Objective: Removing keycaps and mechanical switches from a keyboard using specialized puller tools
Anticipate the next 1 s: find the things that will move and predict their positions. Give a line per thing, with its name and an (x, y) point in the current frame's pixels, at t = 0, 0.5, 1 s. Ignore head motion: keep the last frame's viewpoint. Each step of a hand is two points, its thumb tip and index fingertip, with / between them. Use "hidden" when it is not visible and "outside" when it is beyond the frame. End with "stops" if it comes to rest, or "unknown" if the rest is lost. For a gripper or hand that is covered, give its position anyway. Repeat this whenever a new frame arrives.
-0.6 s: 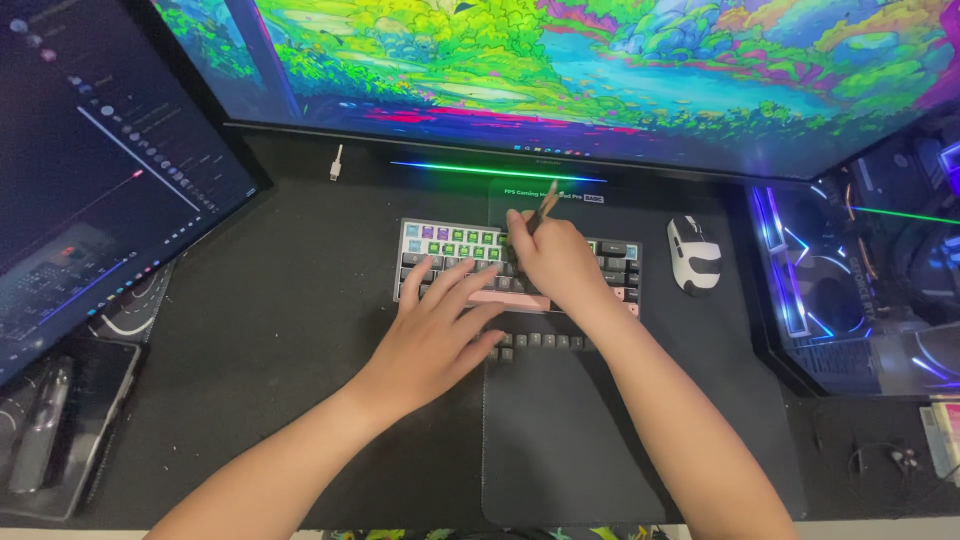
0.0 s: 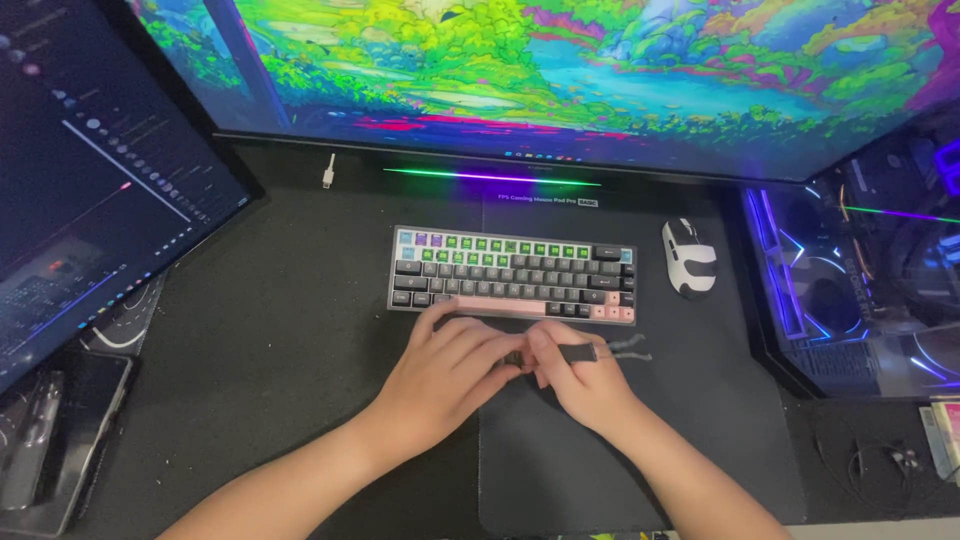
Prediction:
black keycap and switch puller: (581, 353) (576, 345) (618, 327)
right hand: (537, 333)/(530, 367) (526, 334)/(518, 328) (575, 299)/(557, 304)

